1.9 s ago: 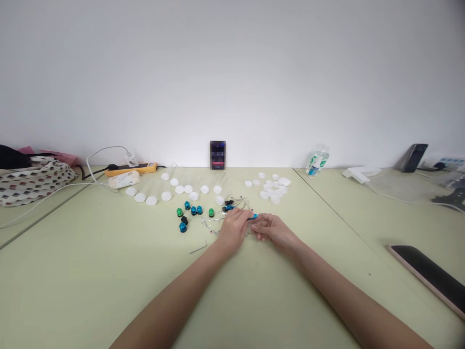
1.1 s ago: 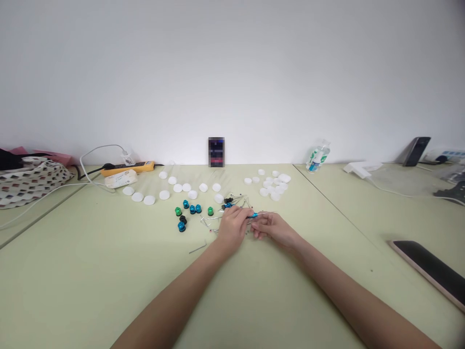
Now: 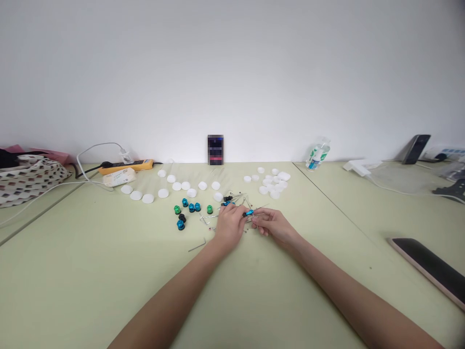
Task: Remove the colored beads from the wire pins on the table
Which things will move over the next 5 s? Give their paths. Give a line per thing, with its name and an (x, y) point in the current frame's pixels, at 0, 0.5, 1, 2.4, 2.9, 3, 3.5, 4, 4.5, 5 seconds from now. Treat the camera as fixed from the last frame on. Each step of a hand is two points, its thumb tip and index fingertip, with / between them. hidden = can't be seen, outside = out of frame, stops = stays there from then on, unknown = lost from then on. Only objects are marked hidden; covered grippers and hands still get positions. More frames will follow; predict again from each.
blue bead: (249, 213) (248, 214) (229, 200) (205, 203) stops
blue bead: hidden hidden (238, 210) (238, 209) (238, 207) (239, 207) (245, 209) (248, 210) stops
left hand: (245, 216)/(249, 213) (248, 218)/(252, 210) (229, 203)/(233, 197) (240, 210)/(238, 208) (238, 211)/(236, 209) (238, 211)/(237, 209) (245, 214)/(242, 212) (245, 214)/(248, 212) (248, 216)/(249, 220) (245, 215)/(250, 215)
right hand: (252, 219)/(251, 215) (255, 217)/(251, 208) (254, 215)/(255, 212) (252, 216)/(257, 216) (252, 215)/(252, 220) (252, 216)/(250, 220) (253, 214)/(248, 216) (254, 215)/(256, 221) stops

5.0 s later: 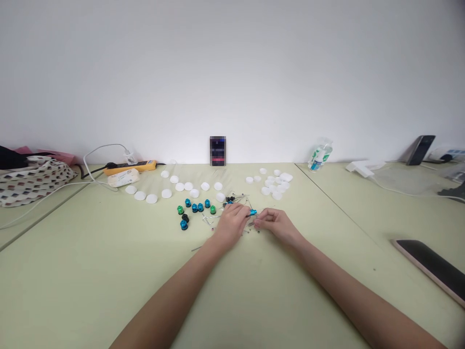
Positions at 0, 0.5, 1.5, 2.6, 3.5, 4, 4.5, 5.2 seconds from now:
blue bead: (252, 212) (252, 213) (251, 213) (252, 213) (253, 214) (253, 214) (246, 211) (208, 196)
thin metal hex key: (258, 216) (257, 216) (257, 214) (259, 214) (260, 214) (259, 214) (254, 215) (256, 323)
left hand: (248, 215)/(253, 215) (247, 215)/(252, 216) (247, 215)/(251, 215) (249, 217)/(251, 216) (249, 217)/(252, 216) (249, 218)/(253, 218) (244, 214)/(250, 205) (210, 198)/(210, 191)
right hand: (256, 220)/(259, 223) (255, 221)/(252, 224) (255, 221)/(255, 220) (255, 220)/(257, 220) (255, 223)/(257, 225) (255, 220)/(259, 222) (258, 215)/(255, 207) (246, 312)/(254, 337)

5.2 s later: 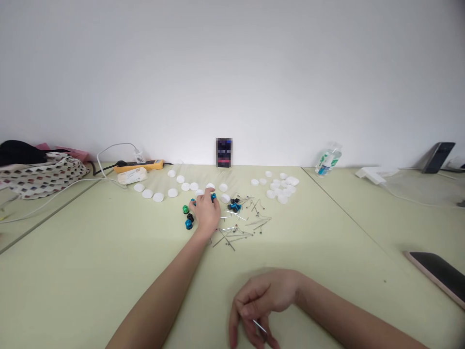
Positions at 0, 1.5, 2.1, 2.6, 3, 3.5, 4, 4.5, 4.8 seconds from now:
blue bead: (214, 197) (204, 203) stops
blue bead: (236, 208) (239, 208) (243, 202) (247, 208) (252, 212) (253, 211) (255, 213) (258, 216) (259, 217)
thin metal hex key: (260, 328) (257, 221) (256, 222) (256, 221) (258, 219) (259, 218) (259, 220) (264, 218) (265, 218)
left hand: (215, 199)/(216, 192) (242, 211)/(238, 208) (238, 202)/(238, 199) (243, 204)/(248, 217) (249, 207)/(253, 219) (251, 209)/(255, 214) (254, 213)/(256, 220) (256, 214)/(260, 215) (257, 215)/(261, 216)
right hand: (250, 315)/(257, 341) (256, 223)/(253, 226) (258, 222)/(249, 221) (259, 221)/(250, 222) (260, 220)/(253, 224) (261, 221)/(255, 223) (258, 223)/(256, 229) (259, 225)/(263, 230) (258, 225)/(264, 231)

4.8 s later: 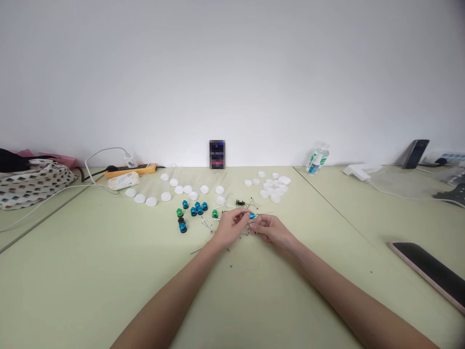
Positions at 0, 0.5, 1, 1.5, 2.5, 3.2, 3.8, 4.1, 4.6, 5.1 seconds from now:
thin metal hex key: (258, 217) (250, 223) (253, 223) (253, 222) (254, 219) (250, 222) (250, 219) (250, 219) (249, 220) (255, 218)
right hand: (251, 224)/(258, 230) (250, 228)/(248, 231) (250, 228)/(256, 233) (250, 230)/(257, 234) (252, 221)/(252, 226) (251, 224)/(249, 230) (251, 222)/(248, 227) (251, 222)/(248, 227) (251, 223)/(250, 229) (249, 226)/(255, 231)

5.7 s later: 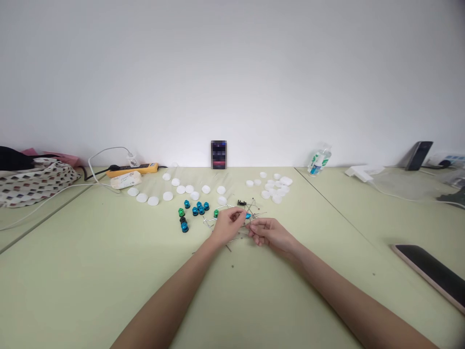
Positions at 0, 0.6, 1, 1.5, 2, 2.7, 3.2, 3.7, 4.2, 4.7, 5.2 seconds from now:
blue bead: (248, 216) (251, 219) (251, 220) (247, 220) (235, 221) (229, 221) (226, 219) (198, 194) (171, 201) stops
thin metal hex key: (251, 223) (256, 220) (255, 222) hidden hidden hidden (234, 218) (236, 215) (248, 205) (259, 195) (269, 186)
left hand: (247, 213)/(250, 217) (250, 219)/(255, 216) (249, 220)/(255, 217) (250, 223)/(257, 219) (241, 222)/(248, 220) (232, 222)/(236, 221) (230, 219)/(235, 218) (201, 195)/(205, 193) (172, 203)/(175, 203) (191, 191)/(193, 189) (221, 253)/(230, 244)
right hand: (251, 226)/(248, 229) (252, 226)/(258, 232) (252, 227)/(257, 229) (251, 226)/(249, 228) (241, 227)/(244, 228) (234, 223)/(238, 226) (235, 220)/(236, 223) (236, 216)/(238, 222) (236, 237)/(241, 248) (230, 235)/(234, 245) (274, 183)/(272, 192)

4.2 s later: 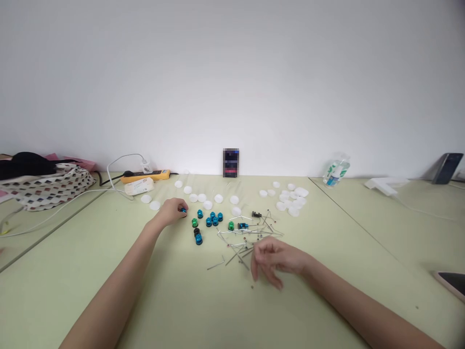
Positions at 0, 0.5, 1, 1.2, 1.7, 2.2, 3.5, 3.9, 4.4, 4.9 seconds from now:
black bead on a wire pin: (256, 214) (256, 214) (256, 214) (256, 214) (256, 214) (256, 214) (239, 222) (232, 218) (233, 221) (234, 223)
thin metal hex key: (265, 218) (277, 208) (288, 198) (294, 200) (287, 210) hidden hidden hidden hidden hidden
left hand: (186, 213)/(188, 212) (206, 202)/(208, 199) (240, 273)/(250, 262) (234, 255)/(241, 249) (237, 256)/(243, 244) (207, 234)/(211, 228) (242, 225)/(245, 223) (239, 221)/(238, 217) (238, 223)/(240, 215) (239, 225)/(239, 219)
right hand: (258, 257)/(262, 269) (252, 254)/(255, 264) (294, 196)/(291, 205) (296, 194)/(294, 201) (286, 206)/(284, 215) (262, 206)/(261, 214) (261, 210)/(252, 211) (247, 223)/(241, 230) (245, 224)/(240, 225) (244, 227)/(241, 229)

